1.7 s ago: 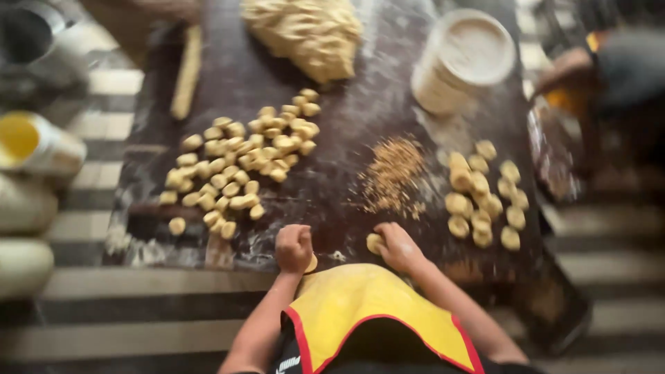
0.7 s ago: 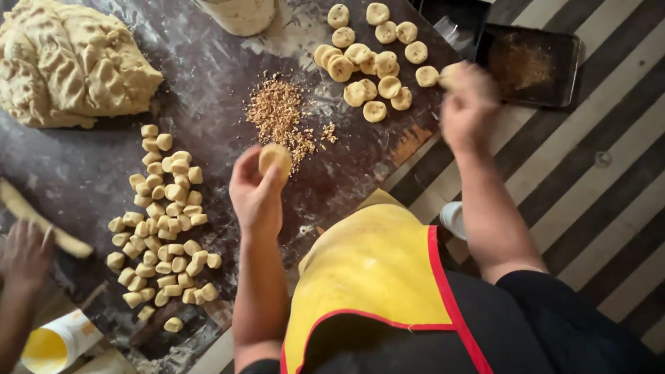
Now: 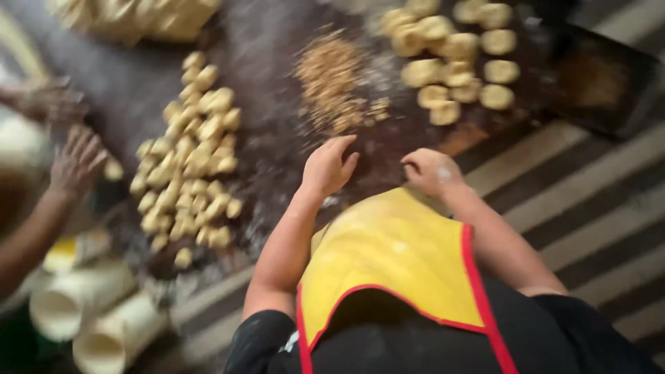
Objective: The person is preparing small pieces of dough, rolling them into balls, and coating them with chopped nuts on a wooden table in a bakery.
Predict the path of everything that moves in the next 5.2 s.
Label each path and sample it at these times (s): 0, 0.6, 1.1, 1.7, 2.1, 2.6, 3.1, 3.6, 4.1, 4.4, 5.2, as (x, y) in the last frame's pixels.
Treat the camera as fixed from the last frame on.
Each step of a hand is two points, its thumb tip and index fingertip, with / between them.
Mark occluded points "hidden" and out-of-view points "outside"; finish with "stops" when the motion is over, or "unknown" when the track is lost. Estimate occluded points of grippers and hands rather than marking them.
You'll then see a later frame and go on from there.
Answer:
small dough piece: hidden (225, 177) (260, 181) (303, 186) (301, 156) (300, 119) (294, 182) (295, 184) (297, 186) (293, 185) (413, 108)
small dough piece: hidden hidden (249, 151) (356, 167) (336, 131) (329, 141) (345, 162) (346, 165) (346, 168) (353, 169) (491, 71)
small dough piece: hidden hidden (218, 149) (232, 157) stops
left hand: (356, 154)/(353, 136) (239, 185)/(222, 181) (285, 219)/(276, 213) (296, 195)/(290, 184) (310, 156)/(304, 146) (292, 125)/(288, 118) (292, 191)/(282, 179) (305, 152)/(273, 129) (296, 192)/(286, 173) (291, 185)/(288, 174) (370, 193)/(375, 178)
right hand: (408, 168)/(405, 162) (265, 164)/(249, 160) (242, 153)/(235, 145) (354, 181)/(338, 164) (326, 146)/(322, 130) (316, 151)/(318, 142) (331, 173)/(327, 156) (317, 153)/(316, 118) (344, 170)/(340, 158) (359, 170)/(359, 161) (438, 153)/(439, 146)

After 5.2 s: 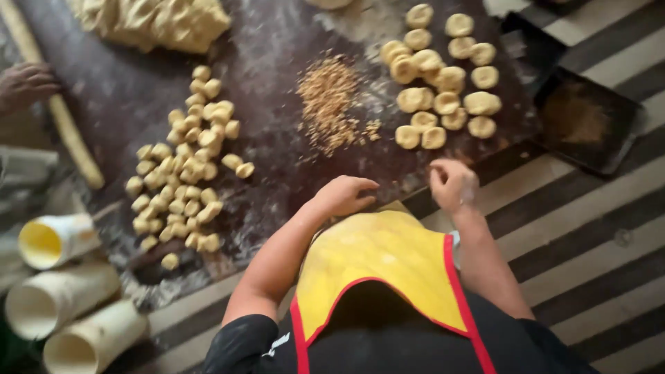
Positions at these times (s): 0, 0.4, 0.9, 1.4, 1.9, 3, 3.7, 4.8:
small dough piece: (245, 169) (239, 150) (268, 175) (294, 196) (309, 191) (308, 174) hidden (342, 158)
small dough piece: (232, 161) (233, 157) (235, 152) (299, 165) (363, 179) (369, 165) hidden outside
left hand: (372, 203)/(377, 189) (265, 156)/(258, 144) (293, 202)/(296, 198) (299, 202)/(289, 188) (313, 194)/(309, 182) (314, 183)/(305, 162) (318, 135)/(283, 120) (336, 159)/(336, 145)
right hand: (438, 168)/(439, 161) (369, 175)/(365, 170) (248, 163)/(225, 148) (300, 173)/(289, 164) (362, 190)/(357, 178) (366, 167)/(358, 141) (343, 147)/(348, 113) outside

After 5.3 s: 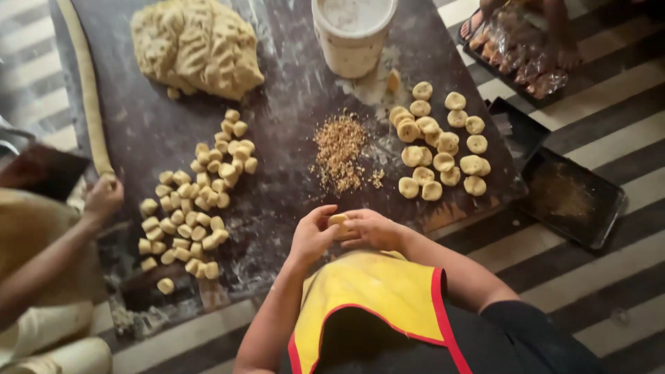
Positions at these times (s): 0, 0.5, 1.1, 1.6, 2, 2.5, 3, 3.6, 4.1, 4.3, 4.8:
small dough piece: (338, 219) (446, 72) (400, 102) stops
small dough piece: hidden hidden hidden (217, 238) (232, 243) (251, 251) (271, 235) (284, 223) (281, 230) (281, 226) (295, 200)
small dough piece: hidden hidden hidden hidden (201, 230) (273, 230) (333, 230) (346, 217) (338, 222) (337, 222) (325, 195)
left hand: (338, 225)/(335, 208) (301, 245)/(279, 227) (311, 260)/(278, 237) (246, 239)/(241, 233) (214, 240)/(215, 246) (254, 255)/(247, 244) (277, 239)/(270, 225) (275, 219)/(288, 213) (288, 235)/(279, 220) (287, 228)/(278, 216) (300, 200)/(295, 190)
right hand: (346, 222)/(333, 221) (448, 82)/(439, 79) (340, 235)/(332, 232) (276, 212)/(268, 208) (212, 232)/(195, 230) (275, 238)/(270, 228) (334, 235)/(328, 225) (339, 222)/(339, 214) (339, 229)/(332, 219) (338, 228)/(332, 219) (323, 200)/(322, 192)

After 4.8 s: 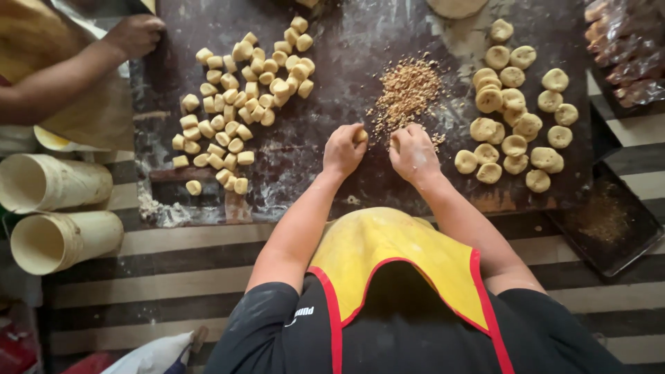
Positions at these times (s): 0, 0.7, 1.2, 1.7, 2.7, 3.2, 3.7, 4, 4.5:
small dough piece: (359, 136) (339, 171) hidden hidden (336, 169) (402, 152) (454, 159) (452, 175) (452, 175)
small dough piece: (395, 141) hidden hidden hidden (393, 195) (447, 202) (594, 95) (557, 99) (557, 99)
left hand: (365, 139)/(363, 126) (343, 174)/(344, 164) (363, 156)/(348, 131) (362, 156)/(336, 129) (329, 164)/(334, 160) (402, 150)/(409, 141) (439, 185)/(450, 174) (364, 192)/(365, 175) (338, 201)/(316, 174)
right hand: (392, 146)/(393, 138) (390, 186)/(390, 177) (375, 164)/(388, 136) (378, 167)/(393, 141) (398, 198)/(396, 184) (452, 212)/(449, 197) (619, 109)/(631, 91) (492, 122)/(491, 117) (382, 220)/(379, 210)

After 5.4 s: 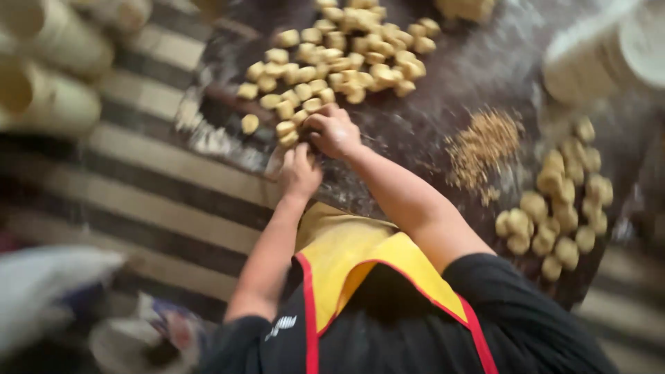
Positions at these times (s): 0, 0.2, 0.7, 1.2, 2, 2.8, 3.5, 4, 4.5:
small dough piece: hidden (324, 170) (449, 190) (494, 198) hidden (431, 207) (429, 187) outside hidden
small dough piece: (308, 127) (357, 137) (502, 218) (510, 212) hidden (470, 227) (570, 267) (545, 281) (545, 281)
left hand: (315, 165)/(307, 148) (329, 178)/(325, 161) (450, 195)/(454, 180) (496, 202)/(509, 189) (458, 204)/(467, 169) (432, 204)/(443, 189) (431, 188)/(436, 171) outside (535, 249)/(529, 248)
right hand: (314, 138)/(308, 128) (348, 139)/(349, 133) (490, 218)/(501, 209) (504, 212)/(511, 206) (465, 207)/(506, 194) (470, 231)/(477, 218) (568, 279)/(567, 261) (544, 291)/(538, 296) (524, 288)/(523, 302)

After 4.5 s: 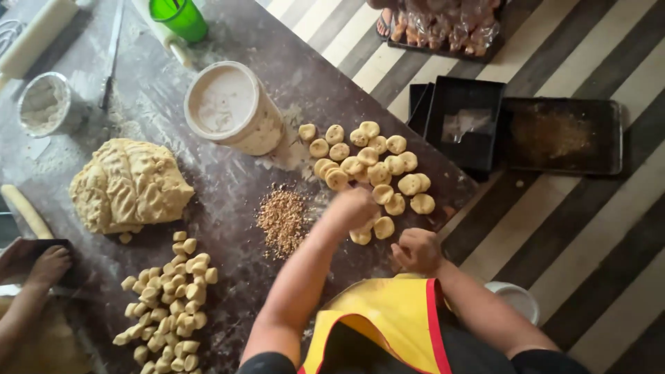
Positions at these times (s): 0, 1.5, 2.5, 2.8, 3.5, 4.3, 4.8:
small dough piece: hidden hidden (254, 265) (267, 263) (267, 271) (264, 270) (278, 285)
small dough piece: hidden hidden hidden hidden hidden (291, 233) (308, 214)
left hand: (371, 211)/(372, 213) (279, 275)/(279, 269) (258, 262)/(248, 254) (274, 267)/(257, 257) (278, 269)/(254, 267) (271, 270)/(255, 263) (300, 225)/(295, 221)
right hand: (393, 243)/(407, 248) (309, 258)/(297, 245) (376, 203)/(389, 173) (354, 227)/(349, 226) (242, 251)/(223, 249) (290, 235)/(290, 229) (308, 218)/(305, 207)

